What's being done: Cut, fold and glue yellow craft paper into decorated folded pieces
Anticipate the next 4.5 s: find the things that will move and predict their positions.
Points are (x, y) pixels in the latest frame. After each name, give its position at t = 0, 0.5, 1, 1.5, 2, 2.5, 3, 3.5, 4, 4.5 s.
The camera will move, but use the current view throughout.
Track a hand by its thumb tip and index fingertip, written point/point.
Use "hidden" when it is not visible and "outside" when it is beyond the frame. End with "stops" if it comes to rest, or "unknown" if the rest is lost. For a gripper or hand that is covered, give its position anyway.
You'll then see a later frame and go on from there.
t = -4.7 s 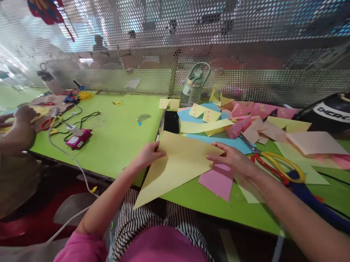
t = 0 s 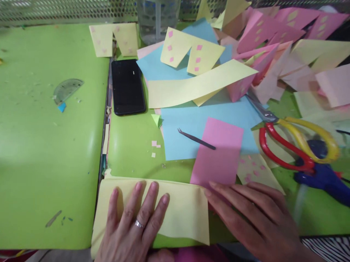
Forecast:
large yellow paper sheet: (161, 215) (167, 214) (170, 212) (168, 214) (168, 221) (162, 216) (167, 226) (166, 238) (175, 248) (172, 251)
left hand: (168, 243)/(166, 197) (166, 231)/(170, 191) (156, 215)/(167, 184) (163, 241)/(166, 190) (167, 208)/(171, 173) (174, 202)/(181, 176) (179, 199)/(174, 202) (184, 207)/(177, 211) (195, 225)/(203, 216) (191, 223)/(195, 223)
right hand: (222, 206)/(203, 194) (223, 211)/(201, 197) (215, 185)/(207, 177) (214, 185)/(207, 188) (220, 203)/(211, 207) (212, 197)/(203, 198) (209, 210)/(202, 208) (211, 215)/(204, 215) (211, 219)/(210, 226) (211, 224)/(207, 232)

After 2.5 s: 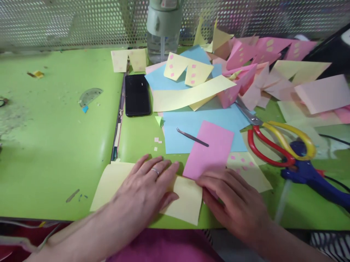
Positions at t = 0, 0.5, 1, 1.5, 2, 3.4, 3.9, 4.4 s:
large yellow paper sheet: (161, 196) (165, 201) (164, 208) (170, 214) (168, 217) (158, 212) (154, 211) (152, 202)
left hand: (172, 187)/(178, 166) (175, 182)/(171, 185) (178, 185)/(174, 191) (186, 197)/(193, 192) (184, 195)/(188, 198) (135, 191)/(133, 188) (127, 188)/(125, 189) (118, 172)/(121, 177)
right hand: (202, 181)/(195, 182) (199, 189)/(193, 187) (201, 193)/(195, 192) (200, 195)/(199, 200) (200, 199)/(196, 204) unknown

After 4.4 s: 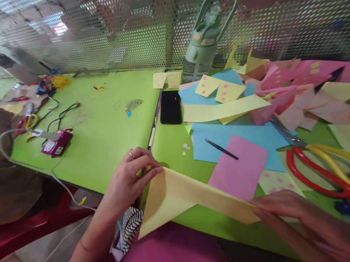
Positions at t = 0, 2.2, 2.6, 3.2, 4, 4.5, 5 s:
large yellow paper sheet: (186, 195) (197, 209) (193, 218) (182, 203) (195, 223) (195, 216) (196, 201)
left hand: (159, 166)/(159, 170) (190, 186)/(185, 173) (198, 190)/(191, 195) (171, 176)/(166, 181) (209, 207)/(202, 199) (196, 193)/(189, 194) (163, 161)/(161, 165)

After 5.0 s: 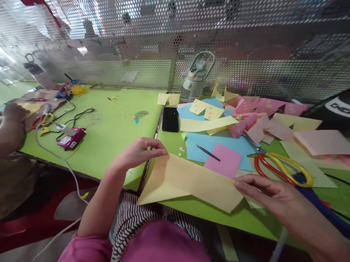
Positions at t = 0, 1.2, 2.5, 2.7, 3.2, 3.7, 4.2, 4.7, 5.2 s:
large yellow paper sheet: (189, 182) (180, 162) (214, 202) (212, 207) (217, 169) (219, 151) (218, 154) (193, 104) (165, 121)
left hand: (166, 152)/(164, 156) (197, 206)/(204, 199) (188, 170)/(191, 178) (193, 173)/(194, 180) (196, 130)/(198, 135) (169, 123)/(173, 126) (197, 129)/(195, 134) (165, 108)/(163, 115) (176, 142)/(170, 144)
right hand: (232, 183)/(232, 188) (220, 173)/(189, 172) (220, 181)/(219, 184) (220, 179)/(210, 180) (214, 130)/(213, 137) (231, 124)/(232, 128) (231, 129)/(229, 132) (211, 141)/(213, 146) (190, 141)/(185, 143)

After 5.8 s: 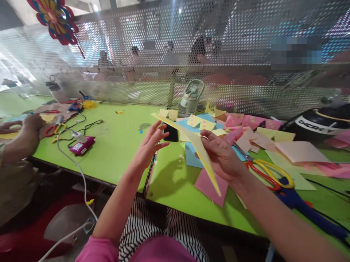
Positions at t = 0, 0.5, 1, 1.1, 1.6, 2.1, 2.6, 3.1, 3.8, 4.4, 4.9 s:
large yellow paper sheet: (191, 140) (207, 160) (169, 139) (171, 150) (164, 163) (168, 173) (169, 174) (171, 158) (192, 193) (190, 196) (188, 198)
black tweezers: (205, 159) (205, 159) (205, 159) (207, 162) (219, 182) (222, 201) (232, 211) (239, 214) (219, 205) (225, 216) (218, 226)
left hand: (161, 129)/(163, 122) (166, 147)/(168, 145) (150, 136)/(149, 137) (153, 143)/(153, 147) (169, 195)/(182, 174) (167, 166)/(178, 160) (168, 169)/(171, 163) (169, 144)/(167, 143) (179, 198)/(193, 183) (183, 201)/(185, 183) (183, 189)/(182, 181)
right hand: (200, 139)/(202, 133) (200, 155)/(191, 155) (209, 157)/(211, 157) (203, 158)/(206, 158) (218, 187)/(224, 193) (221, 207)/(223, 208) (229, 211)/(228, 213) (234, 215)/(233, 217) (224, 210)/(222, 209) (225, 220)/(227, 225) (226, 229)/(223, 235)

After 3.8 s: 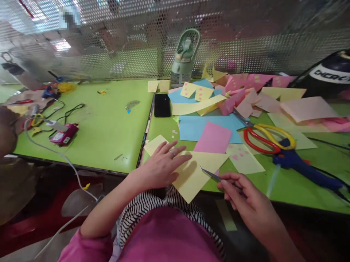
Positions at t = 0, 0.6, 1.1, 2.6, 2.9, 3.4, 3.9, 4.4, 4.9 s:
large yellow paper sheet: (187, 167) (185, 170) (183, 172) (179, 171) (179, 171) (179, 171) (179, 171) (182, 167) (173, 159)
black tweezers: (215, 177) (221, 187) (213, 197) (207, 210) (207, 210) (209, 211) (196, 202) (198, 197) (198, 187)
left hand: (173, 173)/(188, 157) (178, 175)/(180, 158) (178, 164)/(177, 156) (174, 158)/(174, 154) (174, 158)/(174, 153) (173, 158)/(174, 153) (174, 161)/(171, 148) (171, 156)/(169, 155) (181, 163)/(189, 165)
right hand: (221, 179)/(218, 178) (221, 188)/(223, 191) (222, 197)/(218, 200) (218, 213)/(215, 215) (218, 213)/(215, 215) (221, 218)/(218, 220) (205, 205)/(203, 207) (208, 202)/(206, 202) (202, 190)/(203, 194)

